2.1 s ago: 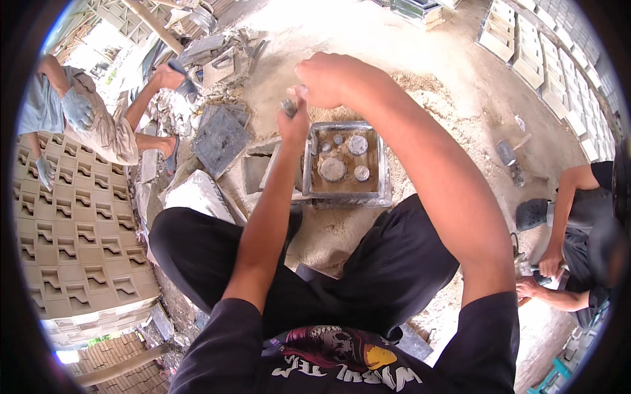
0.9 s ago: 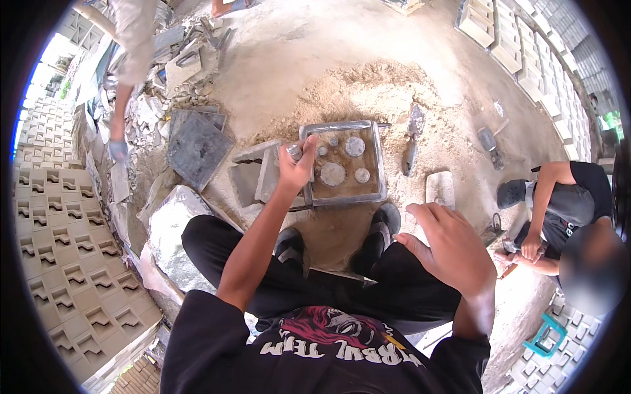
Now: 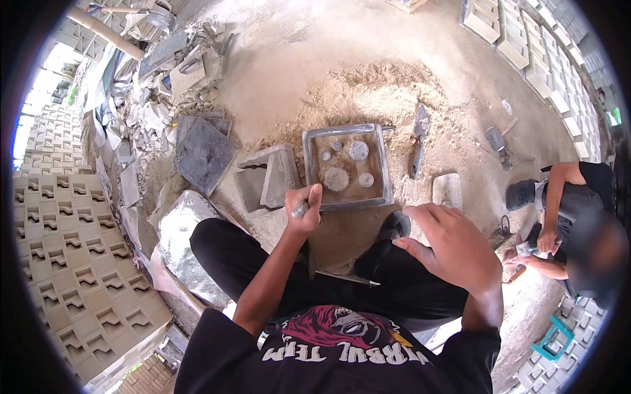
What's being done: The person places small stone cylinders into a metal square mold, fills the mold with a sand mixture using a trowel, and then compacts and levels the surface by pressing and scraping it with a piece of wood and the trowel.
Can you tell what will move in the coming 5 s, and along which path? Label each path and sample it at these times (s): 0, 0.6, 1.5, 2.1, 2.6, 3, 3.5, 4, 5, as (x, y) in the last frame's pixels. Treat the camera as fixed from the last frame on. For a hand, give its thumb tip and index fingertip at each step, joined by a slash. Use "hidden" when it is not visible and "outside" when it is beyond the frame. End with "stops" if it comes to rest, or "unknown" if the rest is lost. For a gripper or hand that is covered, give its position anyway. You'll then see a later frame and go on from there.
metal hammer-like tamper: (300, 210) (297, 179) (293, 118) (307, 115) (327, 135) (322, 161) (329, 168) (341, 174) (335, 161)
left hand: (317, 182)/(311, 203) (308, 161)/(309, 182) (308, 106)/(307, 126) (328, 96)/(319, 115) (273, 57)/(276, 66) (275, 61)/(273, 65) (285, 59)/(282, 60) (295, 55)/(293, 60) (284, 61)/(283, 65)
right hand: (402, 243)/(413, 212) (397, 245)/(409, 216) (391, 244)/(409, 221) (348, 169)/(357, 136) (311, 113)/(318, 139) (310, 141)/(318, 166) (319, 148)/(322, 170) (330, 156)/(331, 178) (333, 138)/(330, 155)

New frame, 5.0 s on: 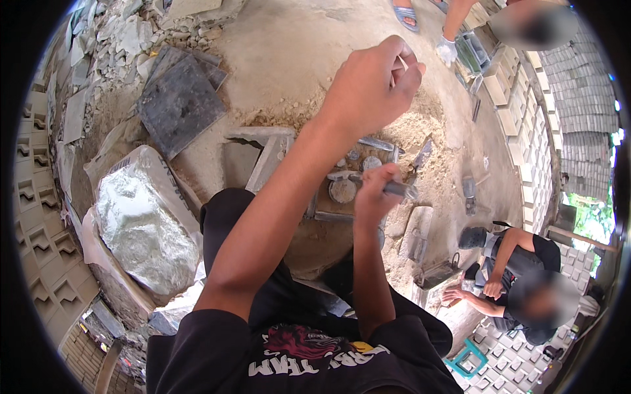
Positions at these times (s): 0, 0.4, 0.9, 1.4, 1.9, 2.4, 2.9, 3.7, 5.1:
metal hammer-like tamper: (377, 183) (376, 180) (382, 178) (369, 199) (369, 178) (383, 167) (411, 146) (397, 141) (391, 139)
left hand: (416, 69)/(402, 67) (417, 76)/(403, 72) (421, 86)/(409, 82) (421, 83)/(408, 78) (419, 78)/(405, 75) (417, 75)/(401, 71) (413, 71)/(398, 70) (415, 72)/(400, 72) (411, 78)/(394, 78)
right hand: (385, 160)/(371, 173) (393, 170)/(379, 177) (375, 154)/(366, 175) (350, 185)/(358, 199) (354, 165)/(359, 183) (376, 139)/(367, 159) (443, 126)/(425, 137) (420, 121)/(398, 132) (397, 122)/(381, 134)

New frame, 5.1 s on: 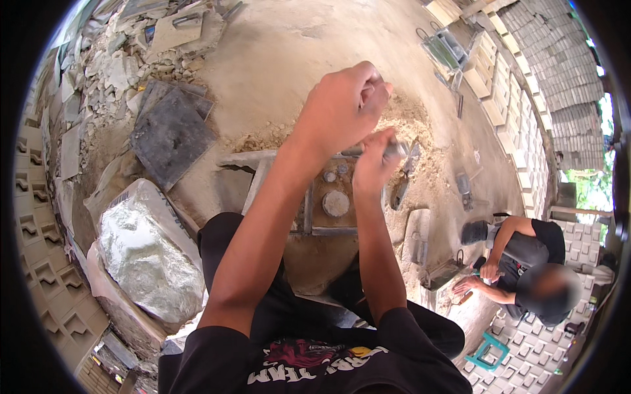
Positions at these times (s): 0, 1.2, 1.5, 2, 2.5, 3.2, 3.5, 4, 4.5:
metal hammer-like tamper: (378, 151) (380, 175) (385, 184) (388, 198) (393, 172) (409, 152) (402, 158) (387, 159) (369, 172)
left hand: (387, 90)/(372, 92) (396, 99)/(379, 100) (391, 92)/(375, 95) (398, 100)/(382, 101) (394, 99)/(378, 99) (392, 96)/(378, 96) (399, 102)/(384, 103) (394, 101)/(377, 101) (396, 107)/(378, 105)
right hand: (382, 133)/(368, 147) (380, 159)/(373, 171) (403, 163)/(398, 175) (406, 179)/(391, 191) (416, 150)/(399, 165) (391, 135)/(394, 155) (404, 141)/(405, 158) (381, 146)/(389, 164) (362, 158)/(367, 175)

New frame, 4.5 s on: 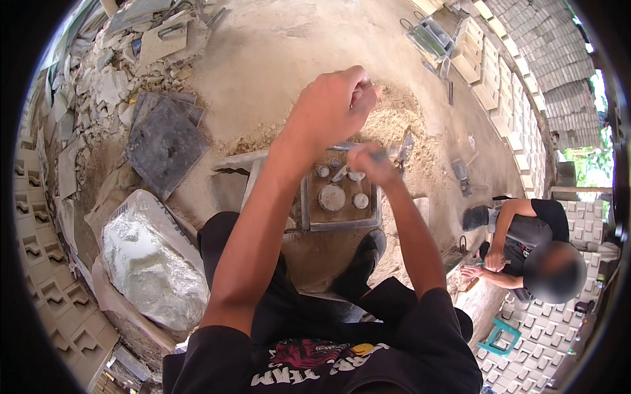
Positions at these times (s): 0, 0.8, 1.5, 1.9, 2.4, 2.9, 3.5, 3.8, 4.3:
metal hammer-like tamper: (361, 163) (364, 173) (382, 183) (391, 182) (394, 196) (399, 187) (403, 178) stops
left hand: (379, 94)/(360, 94) (383, 99)/(365, 100) (381, 101)/(364, 103) (381, 107)/(362, 108) (377, 107)/(360, 106) (374, 107)/(356, 107) (374, 112)/(357, 111) (380, 115)/(363, 113) (376, 117)/(360, 116)
right hand: (352, 149)/(359, 165) (359, 151)/(358, 173) (401, 164)/(391, 185) (408, 169)/(400, 187) (399, 175)/(395, 196) (423, 168)/(414, 184) (407, 159)/(406, 179) (401, 163)/(400, 182) (413, 172)/(420, 184)

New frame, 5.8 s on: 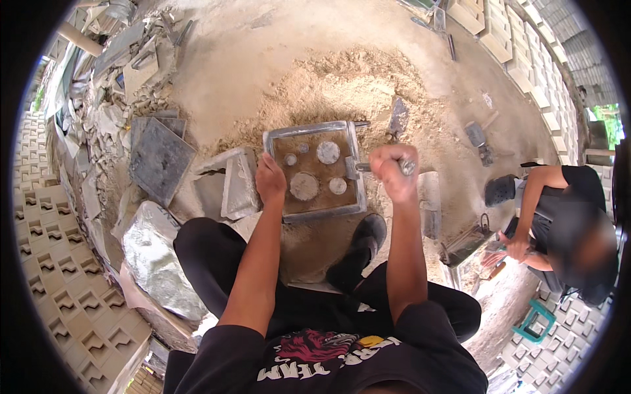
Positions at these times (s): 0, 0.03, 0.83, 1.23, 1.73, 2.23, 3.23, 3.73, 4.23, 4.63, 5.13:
metal hammer-like tamper: (377, 166) (380, 168) (386, 194) (380, 190) (367, 150) (353, 122) (354, 119) (336, 116) (298, 113) (269, 135) (277, 132)
right hand: (376, 161)/(395, 175) (378, 162)/(397, 176) (395, 183)/(403, 205) (400, 180)/(409, 204) (384, 130)/(391, 152) (356, 98)/(373, 124) (355, 106)/(369, 125) (312, 112)/(331, 127) (276, 111)/(296, 126) (250, 132)/(272, 142) (247, 126)/(275, 142)

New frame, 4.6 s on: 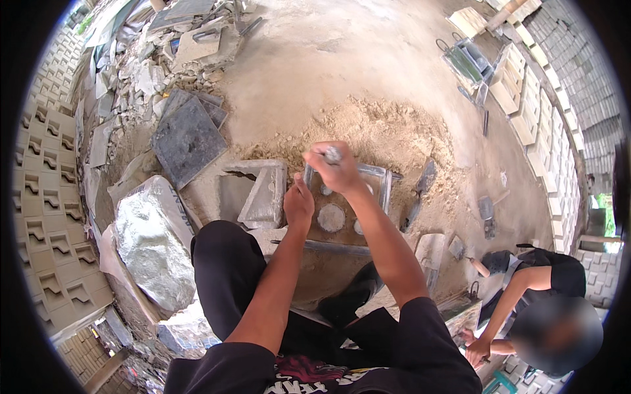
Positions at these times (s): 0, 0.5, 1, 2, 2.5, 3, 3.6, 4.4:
metal hammer-like tamper: (330, 160) (339, 160) (339, 170) (372, 162) (384, 177) (381, 211) (371, 201) (362, 188)
right hand: (314, 150)/(331, 167) (315, 144)/(333, 169) (313, 151)/(331, 176) (378, 119)/(378, 156) (403, 147)/(385, 173) (402, 187)/(387, 211) (394, 174)/(382, 200) (389, 158)/(374, 177)

